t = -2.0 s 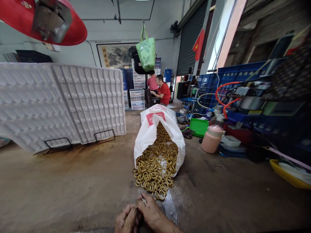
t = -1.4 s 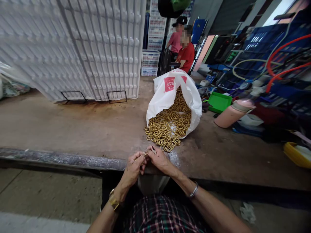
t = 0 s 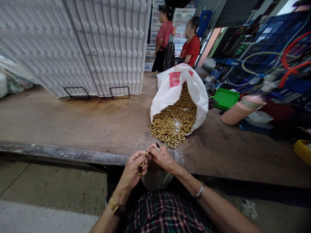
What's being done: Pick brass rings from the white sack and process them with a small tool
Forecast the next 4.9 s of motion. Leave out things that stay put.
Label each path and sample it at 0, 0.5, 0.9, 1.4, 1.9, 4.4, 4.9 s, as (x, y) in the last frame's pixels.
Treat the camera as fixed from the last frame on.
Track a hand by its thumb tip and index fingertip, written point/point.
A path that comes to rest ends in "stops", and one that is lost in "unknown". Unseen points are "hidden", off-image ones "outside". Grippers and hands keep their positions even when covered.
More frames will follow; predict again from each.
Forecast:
small knife with pale handle: (158, 148) (154, 150) (155, 149) (153, 152) (154, 150) (142, 128) (148, 138)
right hand: (150, 148)/(148, 154) (146, 150)/(147, 156) (147, 149)/(147, 156) (146, 150)/(146, 158) (147, 149)/(146, 156) (147, 128)/(145, 128) unknown

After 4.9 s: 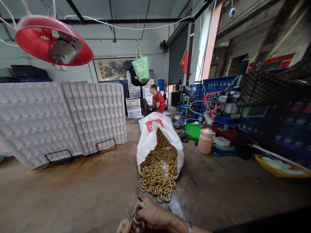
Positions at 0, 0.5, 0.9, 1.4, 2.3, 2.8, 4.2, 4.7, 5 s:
small knife with pale handle: (138, 197) (150, 217) (146, 211) (144, 201) (144, 204) (144, 202) (137, 217) (139, 211) (140, 205)
bunch of brass rings: hidden (127, 232) (126, 227) (126, 225) (127, 224) (127, 225) (122, 228) (123, 232) (123, 232)
brass ring: hidden (140, 219) (137, 215) (136, 213) (136, 215) (136, 215) (131, 216) (132, 220) (133, 220)

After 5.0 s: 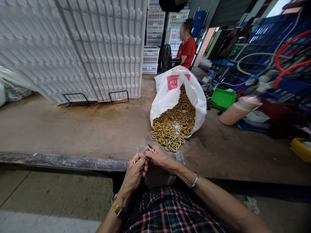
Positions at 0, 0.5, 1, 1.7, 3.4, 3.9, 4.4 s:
small knife with pale handle: (152, 149) (151, 150) (150, 154) (146, 159) (175, 152) (175, 152) (178, 152)
left hand: (145, 157)/(145, 161) (144, 157)/(145, 161) (142, 157)/(143, 161) (142, 159)/(143, 165) (156, 175)/(154, 180) (159, 170)/(157, 173) (166, 183)/(166, 190)
right hand: (144, 151)/(146, 157) (144, 152)/(146, 158) (147, 153)/(146, 157) (148, 159)/(145, 158) (174, 153)/(174, 147) (178, 154)/(174, 150) (182, 154)/(177, 149)

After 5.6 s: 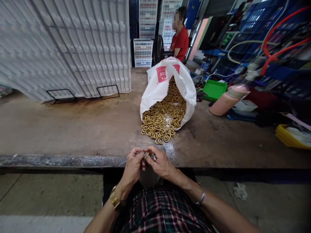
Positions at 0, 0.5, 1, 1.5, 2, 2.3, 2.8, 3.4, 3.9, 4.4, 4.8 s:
small knife with pale handle: (153, 157) (156, 149) (155, 152) (155, 150) (151, 156) (147, 158) (154, 149) (160, 145) (151, 152) stops
brass ring: (146, 153) (146, 153) (146, 155) (147, 157) (145, 156) (144, 157) (149, 160) (141, 165) hidden hidden hidden
left hand: (145, 152)/(142, 151) (145, 153)/(145, 155) (147, 155)/(148, 160) (147, 157)/(147, 161) (145, 157)/(144, 160) (144, 156)/(144, 160) (147, 162)/(148, 167) (142, 155)/(143, 157) (138, 153)/(139, 157) (141, 154)/(142, 159) (141, 155)/(141, 160)
right hand: (146, 156)/(145, 152) (149, 148)/(149, 153) (147, 152)/(147, 155) (146, 151)/(148, 156) (149, 156)/(147, 158) (150, 160)/(146, 159) (158, 151)/(154, 148) (162, 145)/(159, 143) (144, 150)/(144, 155) stops

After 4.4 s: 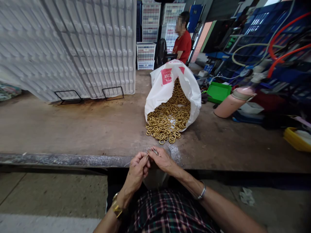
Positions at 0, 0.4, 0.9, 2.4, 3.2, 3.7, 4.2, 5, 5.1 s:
small knife with pale handle: (155, 151) (157, 151) (159, 150) (159, 138) (158, 149) (154, 152) (155, 152) (150, 160) (150, 160)
brass ring: (147, 157) (148, 156) (149, 156) (144, 164) hidden hidden hidden hidden hidden
left hand: (148, 155)/(148, 160) (148, 156)/(148, 161) (148, 156)/(149, 161) (145, 160)/(145, 158) (147, 157)/(150, 153) (146, 155)/(148, 160) (146, 157)/(147, 163) stops
right hand: (149, 151)/(151, 158) (150, 151)/(151, 157) (152, 150)/(149, 154) (160, 139)/(159, 138) (150, 153)/(149, 152) (146, 154)/(149, 158) (149, 156)/(148, 160) (152, 162)/(148, 163) (153, 162)/(149, 162)

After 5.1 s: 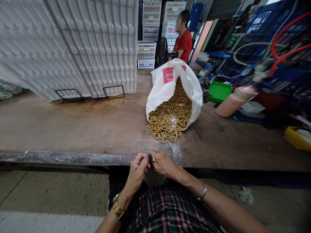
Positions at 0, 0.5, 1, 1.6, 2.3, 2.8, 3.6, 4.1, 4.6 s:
small knife with pale handle: (151, 158) (157, 141) (157, 135) (154, 153) (154, 150) (154, 149) (149, 157) (149, 133) (150, 133)
brass ring: hidden hidden (141, 171) hidden hidden hidden hidden (138, 172) (136, 167)
brass ring: hidden hidden (142, 169) hidden hidden hidden hidden (138, 169) (137, 165)
brass ring: (148, 157) (150, 158) (146, 161) hidden hidden hidden hidden (139, 167) (138, 163)
brass ring: hidden hidden hidden (149, 151) (146, 154) (146, 154) (145, 155) (142, 158) (140, 160)
left hand: (148, 156)/(148, 162) (148, 158)/(150, 165) (147, 159)/(147, 156) (146, 151)/(147, 154) (146, 153)/(147, 159) (145, 154)/(147, 159) (144, 155)/(144, 162) (142, 155)/(144, 161) (140, 154)/(139, 154)
right hand: (154, 161)/(150, 161) (160, 144)/(156, 141) (160, 137)/(159, 134) (152, 153)/(149, 152) (147, 150)/(148, 155) (148, 150)/(148, 155) (151, 158)/(148, 158) (152, 134)/(150, 131) (153, 134)/(150, 132)

